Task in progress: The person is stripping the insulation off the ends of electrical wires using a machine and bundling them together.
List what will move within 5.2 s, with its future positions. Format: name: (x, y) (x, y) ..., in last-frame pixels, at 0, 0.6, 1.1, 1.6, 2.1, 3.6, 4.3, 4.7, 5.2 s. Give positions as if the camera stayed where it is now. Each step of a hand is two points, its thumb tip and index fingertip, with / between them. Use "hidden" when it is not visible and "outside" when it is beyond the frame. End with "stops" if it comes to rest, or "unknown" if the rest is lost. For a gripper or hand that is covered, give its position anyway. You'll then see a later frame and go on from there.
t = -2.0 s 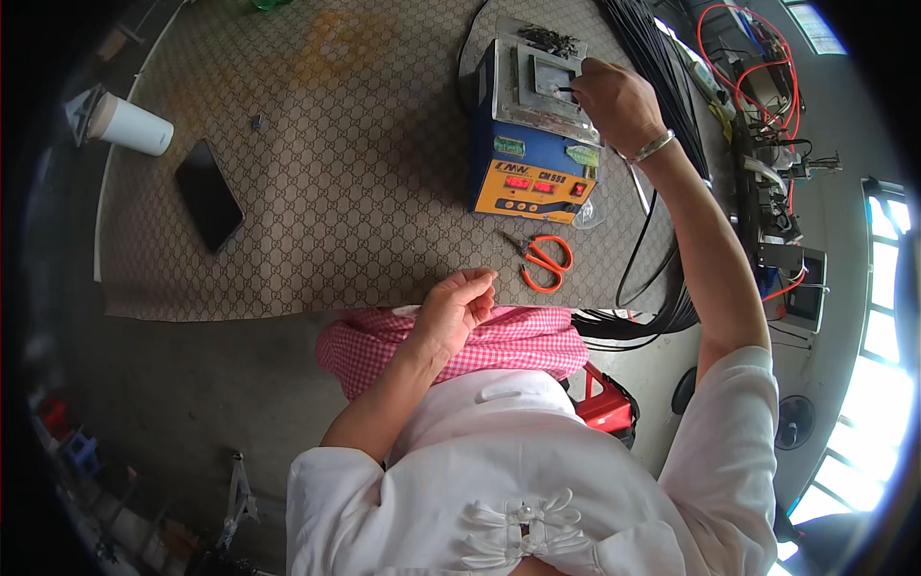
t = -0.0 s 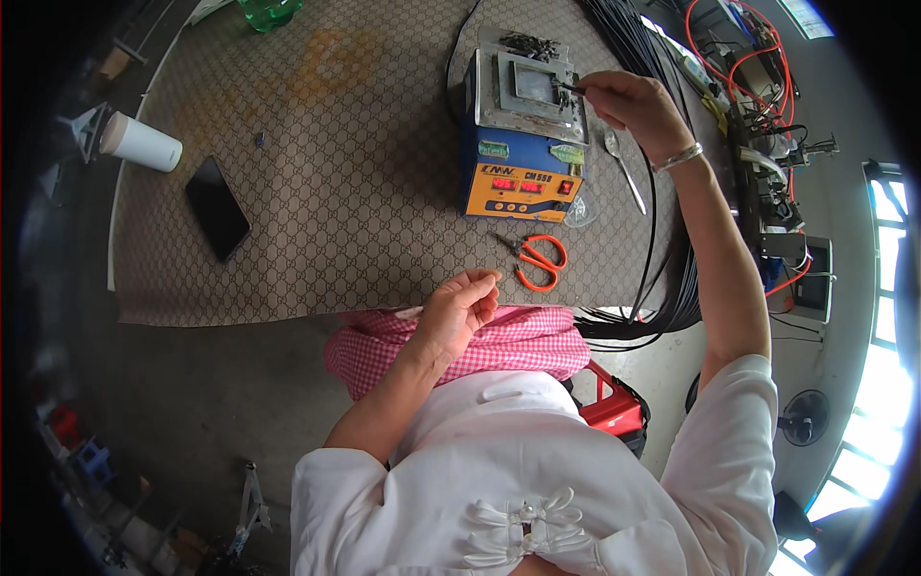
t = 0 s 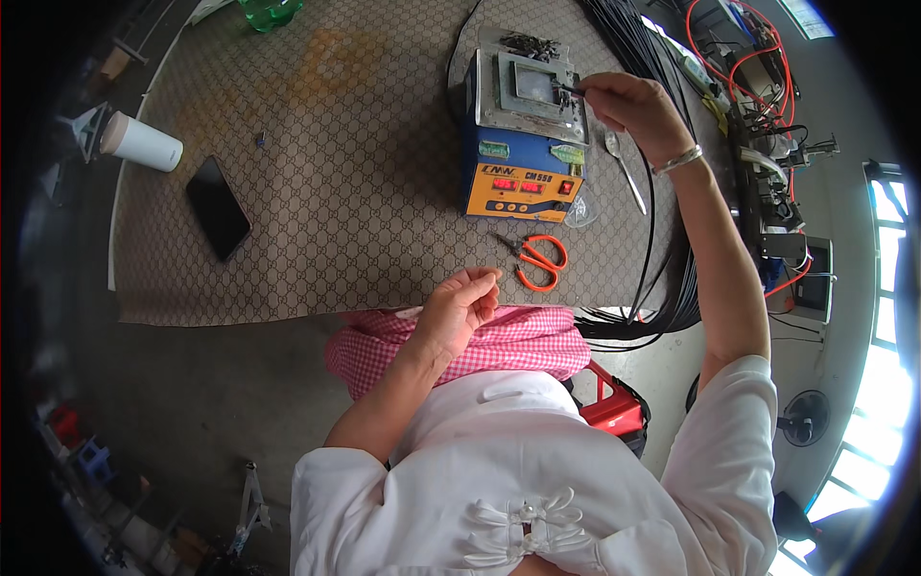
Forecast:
single black cable: (652, 230) (654, 229) (647, 219) (611, 245) (578, 337) (580, 319) (618, 236) (619, 233) (596, 246)
left hand: (487, 275)/(495, 274) (485, 275)/(492, 272) (480, 274)/(488, 272) (500, 255)/(506, 253) (563, 239)/(568, 224) (511, 200)/(529, 205) (484, 219)/(496, 218) (482, 220)/(494, 218) (499, 218)/(506, 212)
right hand: (587, 94)/(575, 88) (576, 82)/(574, 84) (567, 77)/(562, 82) (592, 128)/(577, 133) (587, 232)/(571, 235) (548, 235)/(547, 229) (570, 99)/(571, 94) (568, 97)/(569, 93) (571, 145)/(566, 139)

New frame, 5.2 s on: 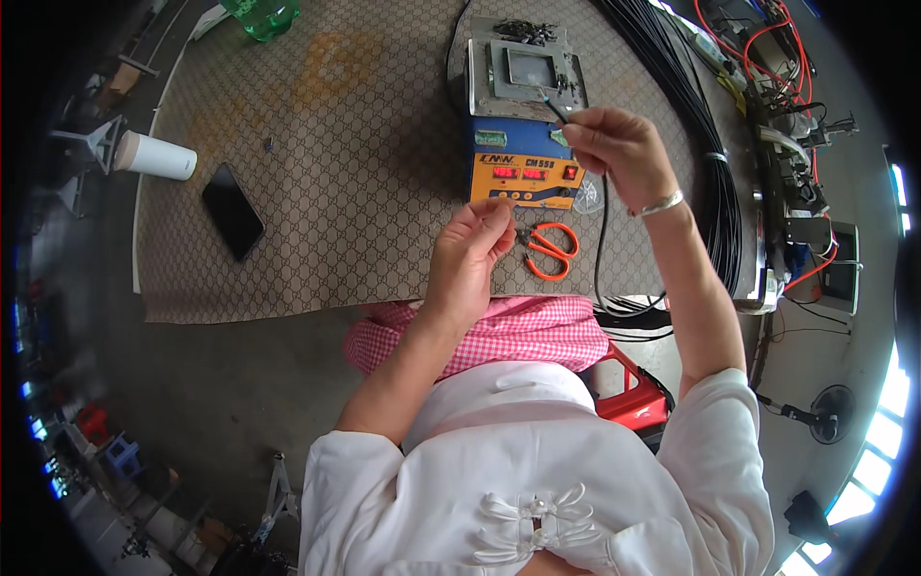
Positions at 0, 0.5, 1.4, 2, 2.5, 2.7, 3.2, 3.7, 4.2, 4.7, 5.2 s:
orange-handled scissors: (545, 249) (545, 249) (545, 249) (543, 244) (562, 267) (586, 282) (582, 291) (585, 287) (552, 242) stops
single black cable: (603, 233) (564, 318) (555, 338) (542, 354) (533, 359) (531, 360) (530, 360) (530, 361) (545, 357) (679, 360) hidden
left hand: (499, 208)/(508, 202) (527, 207)/(538, 195) (523, 236)/(535, 234) (530, 257)/(542, 243) (524, 267)/(536, 253) (526, 270)/(538, 255) (527, 274)/(537, 260) (526, 274)/(539, 262) (529, 263)/(540, 254) (554, 327)/(556, 314) (528, 327)/(528, 314)
right hand: (570, 129)/(566, 123) (552, 223)/(540, 221) (535, 293)/(527, 281) (550, 257)/(549, 241) (551, 269)/(543, 238) (574, 280)/(546, 268) (562, 296)/(545, 283) (564, 291)/(551, 292) (547, 274)/(540, 258) (613, 351)/(617, 349) (703, 236)/(719, 230)

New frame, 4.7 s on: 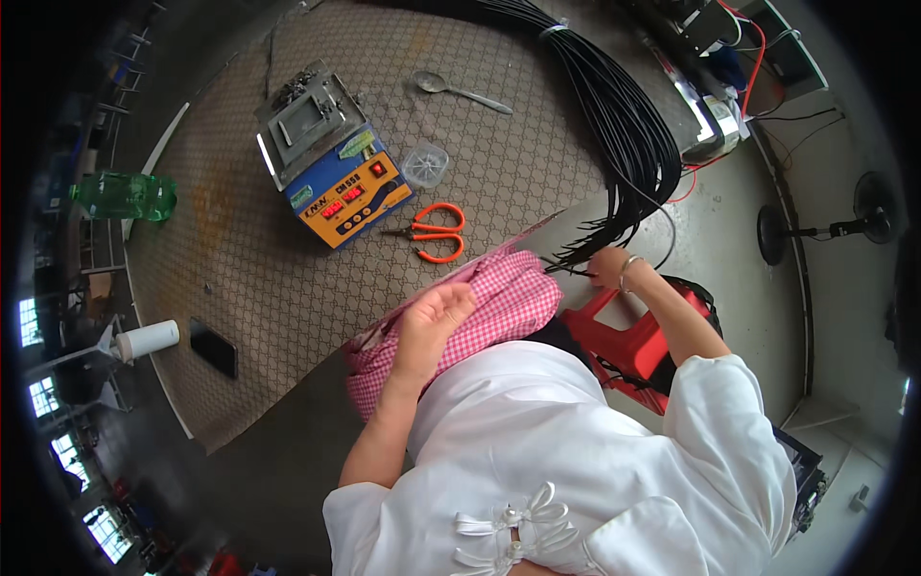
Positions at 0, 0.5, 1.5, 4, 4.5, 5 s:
tied bundle of black cables: (560, 36) (560, 36) (577, 66) hidden hidden hidden
left hand: (464, 302)/(466, 288) (455, 313)/(453, 300) (639, 101)/(642, 96) unknown
right hand: (592, 280)/(598, 275) (590, 117)/(606, 99) (643, 82)/(628, 87) unknown

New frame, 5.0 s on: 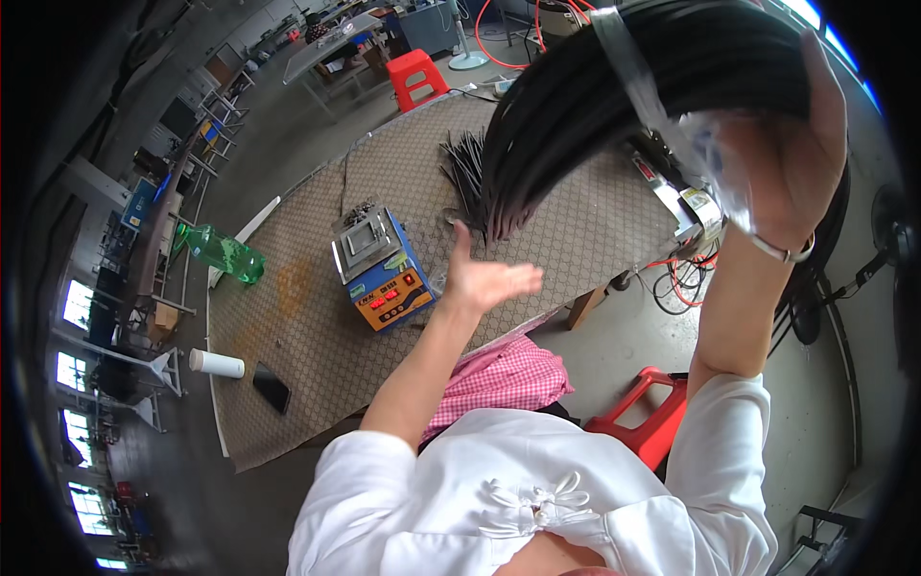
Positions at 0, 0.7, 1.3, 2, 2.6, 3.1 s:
tied bundle of black cables: (640, 65) (699, 266) (503, 161) (530, 187) (566, 164) (626, 153)
left hand: (459, 216)/(518, 259) (455, 80)/(471, 86) (419, 57)/(420, 71) (522, 155)/(534, 165) (573, 145)/(577, 157) (647, 265)/(657, 278)
right hand: (821, 48)/outside (819, 223)/(790, 189) (557, 163)/(564, 149) (567, 239)/(555, 244) (593, 268)/(628, 234) (656, 204)/(646, 205)

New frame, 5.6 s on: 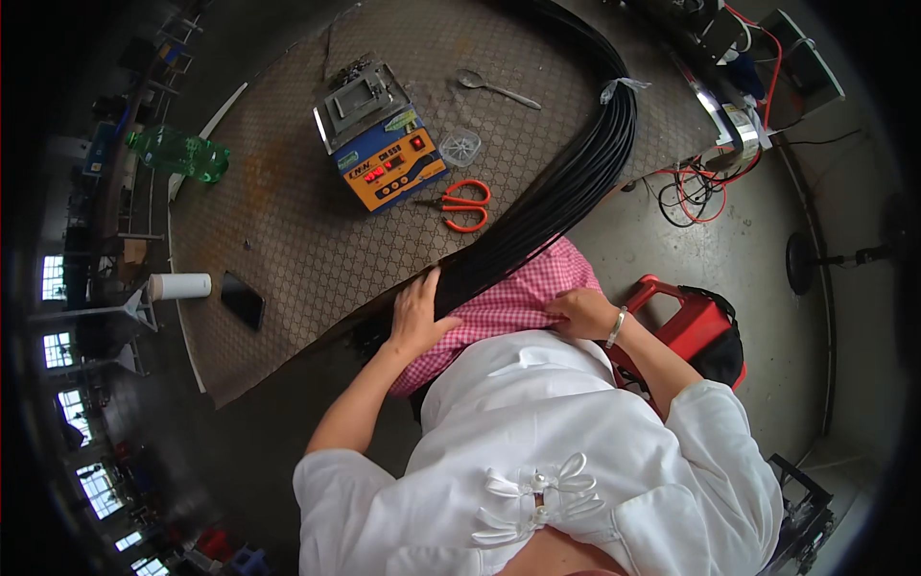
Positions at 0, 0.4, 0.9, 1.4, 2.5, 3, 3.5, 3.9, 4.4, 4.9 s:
tied bundle of black cables: (619, 95) (619, 97) (614, 98) (604, 82) (585, 54) (576, 55) stops
single black cable: hidden hidden hidden hidden hidden (531, 273) (504, 266) (499, 271) (524, 250) (541, 230)
left hand: (459, 316)/(440, 261) (455, 313)/(427, 279) (588, 165)/(554, 117) (631, 141)/(614, 119) (491, 247)/(477, 212) (499, 297)/(492, 272) (431, 320)/(426, 302) (421, 309)/(424, 300) (415, 285)/(417, 286) (419, 255)/(435, 247)
right hand: (556, 328)/(547, 309) (616, 104)/(635, 96) (610, 85)/(610, 89) (598, 57)/(593, 64) (587, 228)/(588, 237) (574, 227)/(568, 234) (588, 208)/(579, 213) (569, 220)/(565, 231) (461, 295)/(455, 282) (478, 257)/(473, 259)

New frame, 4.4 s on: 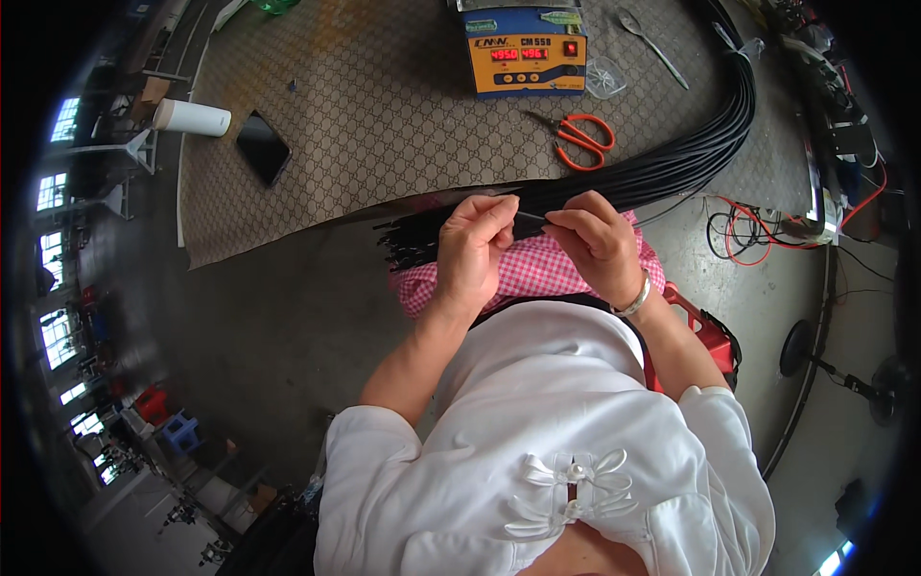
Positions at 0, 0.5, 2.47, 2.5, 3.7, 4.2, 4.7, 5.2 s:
single black cable: (648, 219) (673, 209) (586, 173) (586, 173) (575, 172) (578, 168) (589, 149) (594, 137)
left hand: (507, 198)/(507, 200) (534, 167)/(553, 167) (545, 128)/(561, 142) (546, 129)/(561, 142) (541, 132)/(560, 145) (535, 125)/(559, 140) (544, 129)/(560, 127) (550, 112)/(563, 114)
right hand: (552, 232)/(556, 215) (590, 200)/(580, 199) (588, 168)/(580, 175) (588, 168)/(581, 175) (586, 179)/(574, 184) (585, 174)/(582, 181) (586, 164)/(600, 160) (593, 150)/(607, 144)

